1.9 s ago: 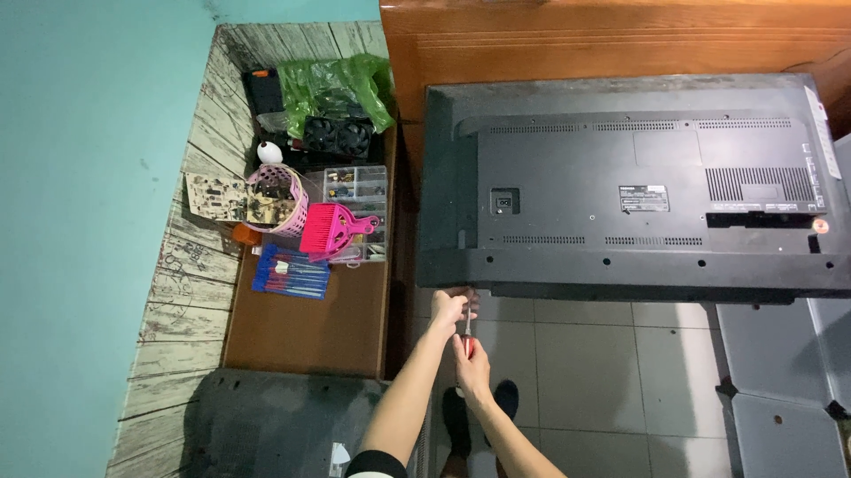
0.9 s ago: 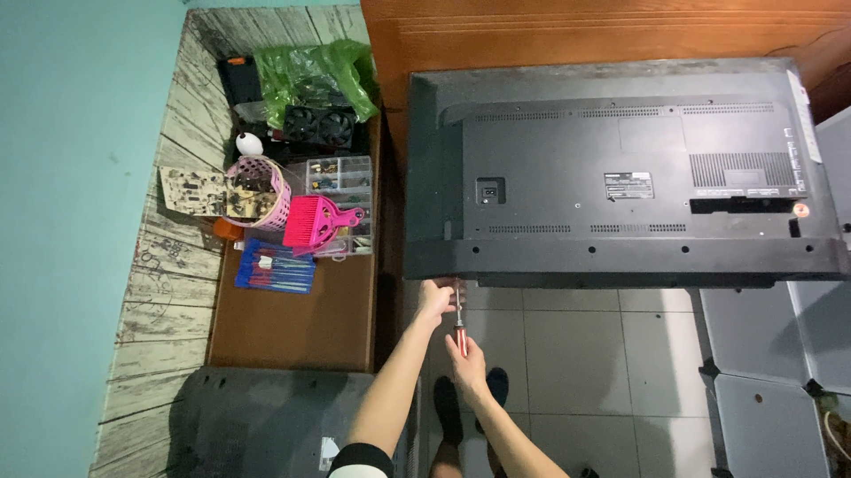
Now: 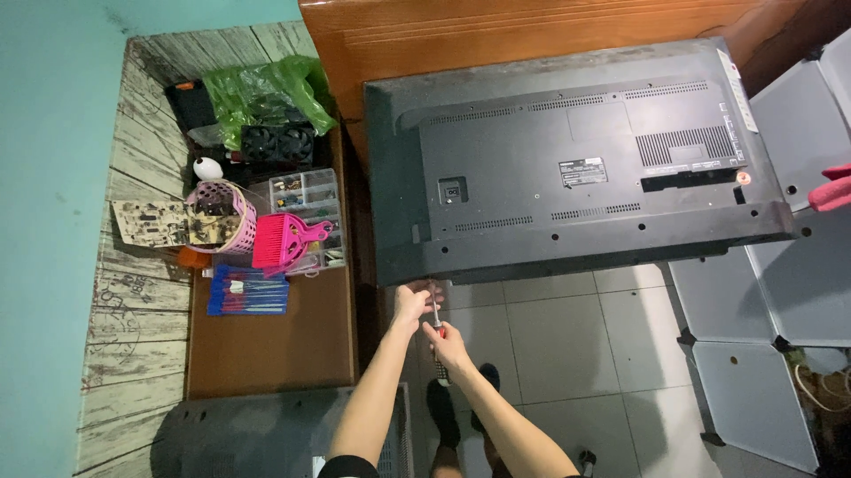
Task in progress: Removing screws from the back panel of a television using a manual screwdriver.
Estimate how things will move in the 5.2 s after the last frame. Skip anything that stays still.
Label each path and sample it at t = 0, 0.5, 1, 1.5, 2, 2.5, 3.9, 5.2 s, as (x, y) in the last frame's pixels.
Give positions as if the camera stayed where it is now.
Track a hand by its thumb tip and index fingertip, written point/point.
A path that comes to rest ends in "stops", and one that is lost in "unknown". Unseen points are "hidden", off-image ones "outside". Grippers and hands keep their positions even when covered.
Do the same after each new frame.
left hand: (430, 289)/(431, 283) (436, 293)/(438, 288) (437, 299)/(435, 287) (435, 300)/(433, 296) (435, 300)/(437, 303) (437, 301)/(440, 299) stops
right hand: (423, 323)/(430, 338) (416, 331)/(422, 339) (412, 330)/(416, 339) (417, 328)/(423, 340) (423, 312)/(420, 331) (436, 310)/(423, 334) (434, 311)/(429, 331) (434, 296)/(429, 319)

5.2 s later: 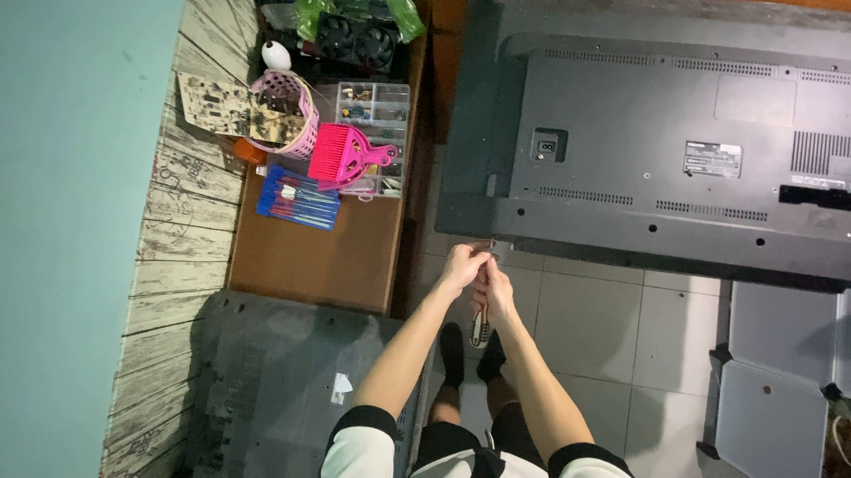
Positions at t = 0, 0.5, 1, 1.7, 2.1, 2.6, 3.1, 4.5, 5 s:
right hand: (490, 258)/(480, 280) (489, 261)/(477, 277) (486, 263)/(474, 282) (486, 266)/(471, 292) (475, 286)/(469, 305) (481, 292)/(471, 305) (492, 285)/(468, 308) (483, 296)/(475, 306) (482, 290)/(471, 305)

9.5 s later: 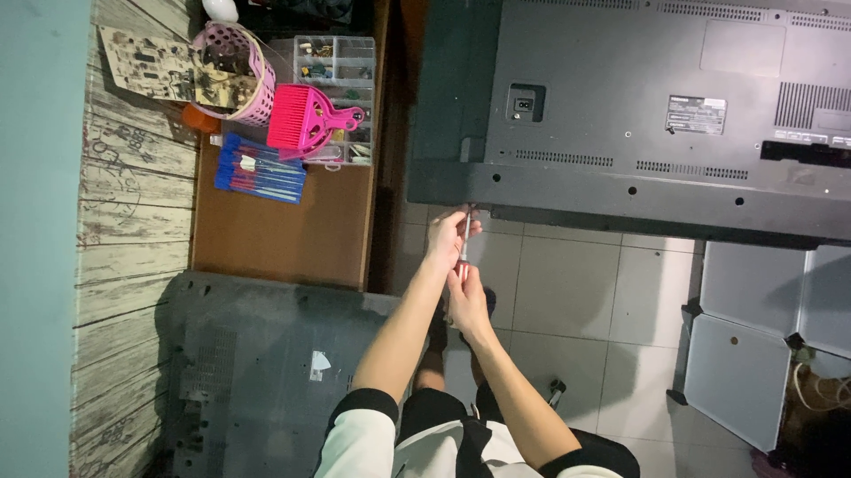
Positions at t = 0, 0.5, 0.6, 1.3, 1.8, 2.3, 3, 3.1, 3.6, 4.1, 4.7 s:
red-handled screwdriver: (463, 264) (463, 263) (459, 263) (462, 265) (462, 267) (462, 267) (471, 280) (473, 287) (545, 320) (591, 273) (518, 186)
left hand: (466, 214)/(468, 213) (467, 212)/(468, 214) (467, 212)/(470, 215) (468, 210)/(474, 213) (466, 213)/(474, 211) (467, 217)/(477, 215) (470, 224)/(475, 225) (464, 226)/(472, 229) (508, 256)/(515, 273) (573, 234)/(578, 241) (506, 164)/(517, 170)
right hand: (454, 272)/(453, 274) (447, 281)/(459, 271) (443, 282)/(457, 270) (446, 274)/(447, 277) (465, 270)/(444, 286) (460, 268)/(449, 275) (466, 287)/(460, 304) (466, 297)/(463, 312) (543, 336)/(549, 348) (588, 294)/(589, 305) (516, 201)/(517, 214)

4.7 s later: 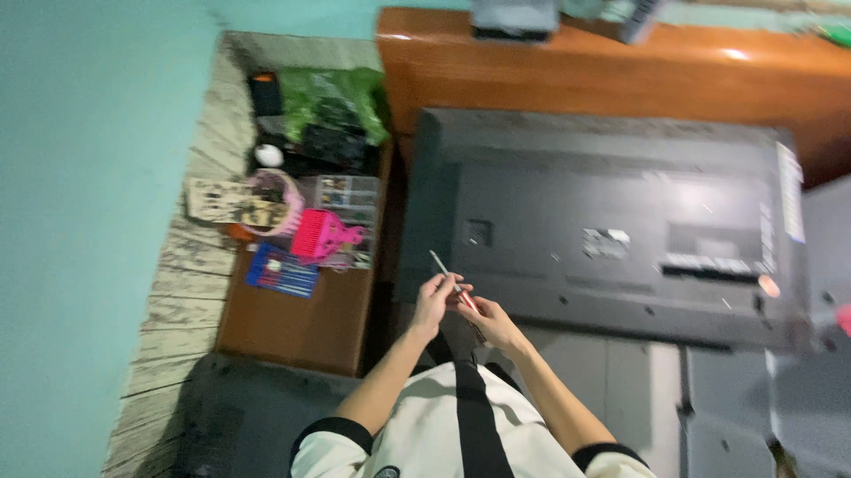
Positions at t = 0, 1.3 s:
red-handled screwdriver: (461, 292) (420, 212)
left hand: (453, 276)/(462, 280) (406, 216)/(410, 219)
right hand: (457, 304)/(461, 313) (418, 225)/(420, 232)

